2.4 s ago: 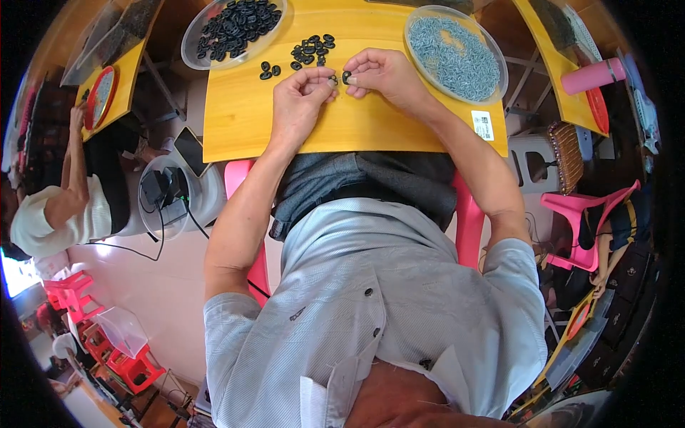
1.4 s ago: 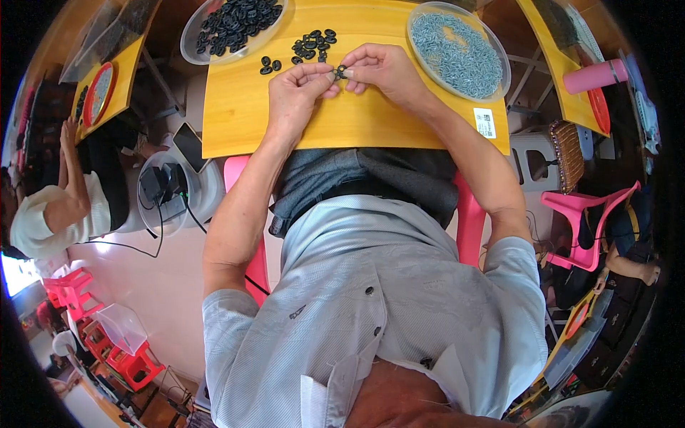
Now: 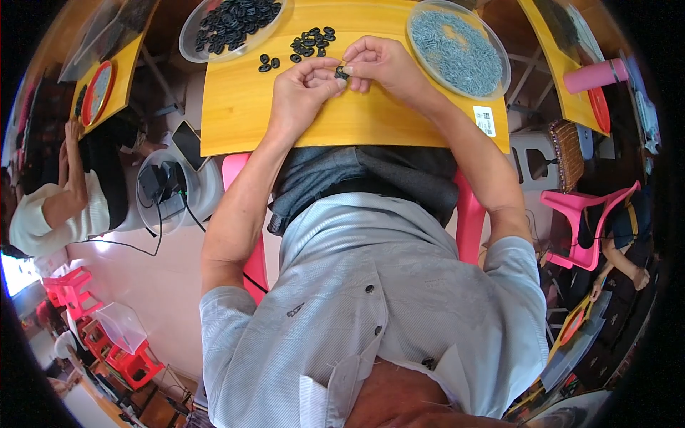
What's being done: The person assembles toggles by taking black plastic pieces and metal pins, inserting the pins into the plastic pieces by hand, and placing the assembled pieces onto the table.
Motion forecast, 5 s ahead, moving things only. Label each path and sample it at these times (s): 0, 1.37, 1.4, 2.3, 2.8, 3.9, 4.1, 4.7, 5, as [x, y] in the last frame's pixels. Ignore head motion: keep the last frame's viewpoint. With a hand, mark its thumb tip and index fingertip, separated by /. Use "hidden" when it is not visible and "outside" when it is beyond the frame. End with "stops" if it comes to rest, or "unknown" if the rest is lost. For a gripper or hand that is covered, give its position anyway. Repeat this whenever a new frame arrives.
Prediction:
small black toggle plunger: hidden hidden hidden hidden [324, 55] [323, 56] [323, 57] [329, 68] [326, 71]
small metal spring pin: hidden hidden hidden hidden hidden [369, 60] [368, 58] [349, 65] [350, 68]
left hand: [340, 79]/[338, 68] [350, 89]/[344, 75] [350, 89]/[344, 76] [353, 90]/[339, 88] [343, 84]/[336, 79] [318, 60]/[324, 50] [319, 60]/[326, 52] [343, 71]/[340, 62] [343, 75]/[338, 68]
right hand: [349, 67]/[345, 63] [351, 79]/[351, 74] [351, 80]/[350, 75] [350, 51]/[347, 48] [331, 49]/[326, 43] [375, 40]/[372, 37] [378, 49]/[375, 48] [356, 65]/[355, 62] [353, 69]/[352, 69]

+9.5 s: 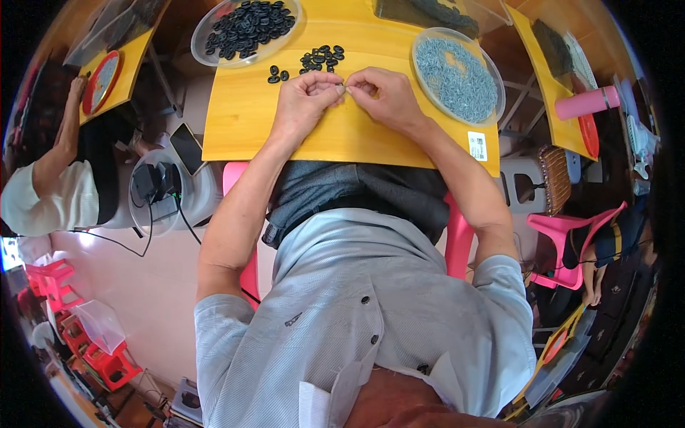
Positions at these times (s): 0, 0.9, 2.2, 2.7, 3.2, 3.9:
small black toggle plunger: [340, 87] [341, 83] [330, 75] [333, 81] [333, 82] [333, 76]
black oval toggle shell: hidden hidden [361, 69] [347, 78] [345, 79] [342, 87]
left hand: [342, 88]/[342, 82] [337, 83]/[339, 78] [327, 76]/[327, 70] [330, 81]/[330, 76] [331, 82]/[331, 77] [328, 76]/[329, 69]
right hand: [352, 88]/[351, 83] [354, 84]/[354, 79] [363, 70]/[360, 68] [353, 80]/[345, 75] [350, 81]/[343, 77] [352, 87]/[347, 79]

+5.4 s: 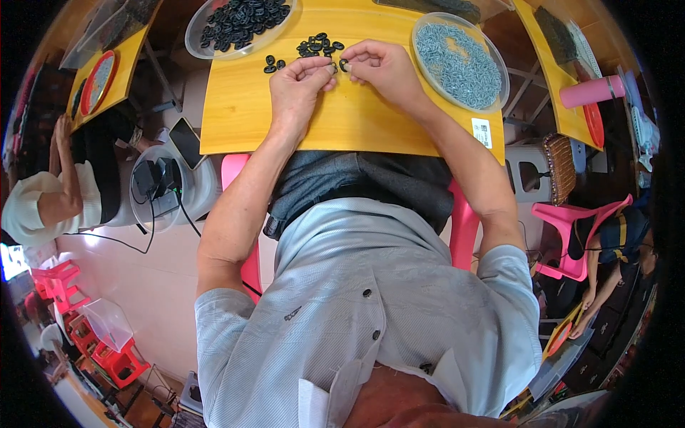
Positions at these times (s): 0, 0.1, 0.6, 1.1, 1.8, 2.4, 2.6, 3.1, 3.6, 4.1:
black oval toggle shell: [344, 65] [343, 64] [341, 65] [341, 65] [340, 64] [342, 67] [348, 73] [343, 86] [341, 86] hidden
left hand: [330, 67]/[329, 62] [331, 67]/[330, 62] [331, 67]/[330, 61] [333, 69]/[331, 64] [334, 68]/[331, 63] [337, 70]/[335, 64] [346, 79]/[343, 65] [349, 92]/[340, 80] [346, 94]/[336, 85] [350, 98]/[340, 91]
right hand: [349, 67]/[344, 59] [348, 66]/[343, 58] [348, 64]/[342, 58] [348, 64]/[343, 60] [348, 63]/[344, 59] [349, 65]/[343, 59] [354, 67]/[353, 64] [348, 78]/[353, 76] [345, 82]/[351, 80] [343, 53]/[344, 53]

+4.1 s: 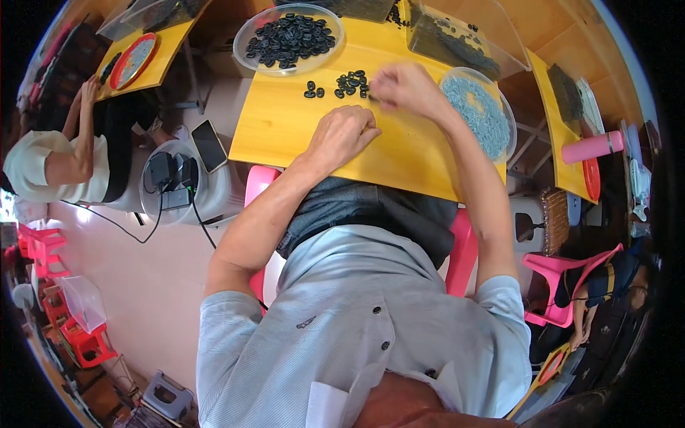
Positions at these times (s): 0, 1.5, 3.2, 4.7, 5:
small black toggle plunger: hidden [361, 95] [359, 99] [342, 83] [344, 84]
left hand: [375, 134]/[367, 126] [357, 98]/[355, 95] [360, 105]/[359, 100] [339, 83]/[338, 78] [342, 84]/[342, 80]
right hand: [377, 92]/[377, 93] [373, 99]/[370, 96] [371, 103]/[369, 100] [379, 77]/[378, 74] [370, 81]/[371, 76]

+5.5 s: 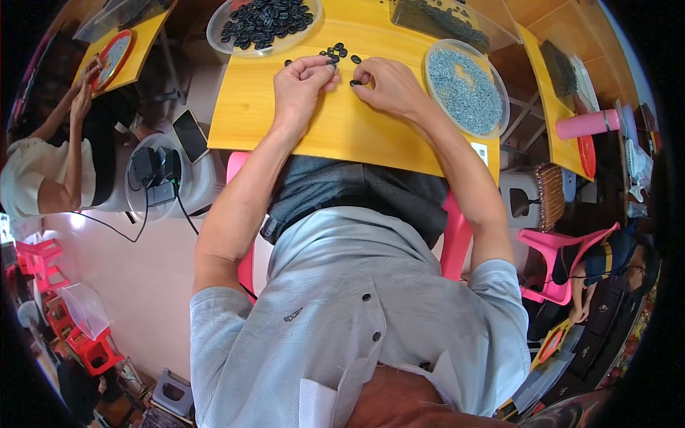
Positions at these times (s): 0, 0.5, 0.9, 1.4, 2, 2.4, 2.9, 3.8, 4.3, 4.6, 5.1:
small black toggle plunger: [332, 65] [342, 72] [341, 72] [343, 73] [344, 75] hidden hidden hidden hidden hidden hidden
black oval toggle shell: [355, 82] [350, 76] [353, 70] [350, 73] [349, 74] [351, 79] [349, 85] [342, 40] hidden hidden hidden
left hand: [330, 67]/[329, 59] [339, 73]/[339, 67] [338, 72]/[337, 67] [341, 75]/[340, 71] [344, 76]/[343, 73] [350, 81]/[348, 75] [355, 94]/[350, 78] [355, 105]/[345, 99] [331, 79]/[323, 61] [339, 79]/[315, 45] [375, 71]/[374, 55]
right hand: [359, 86]/[362, 76] [356, 76]/[349, 69] [360, 73]/[352, 61] [356, 74]/[351, 65] [355, 75]/[351, 70] [358, 72]/[353, 70] [355, 81]/[358, 77] [351, 40]/[346, 37] [420, 383]/[417, 387] [472, 393]/[466, 386] [545, 165]/[546, 138]

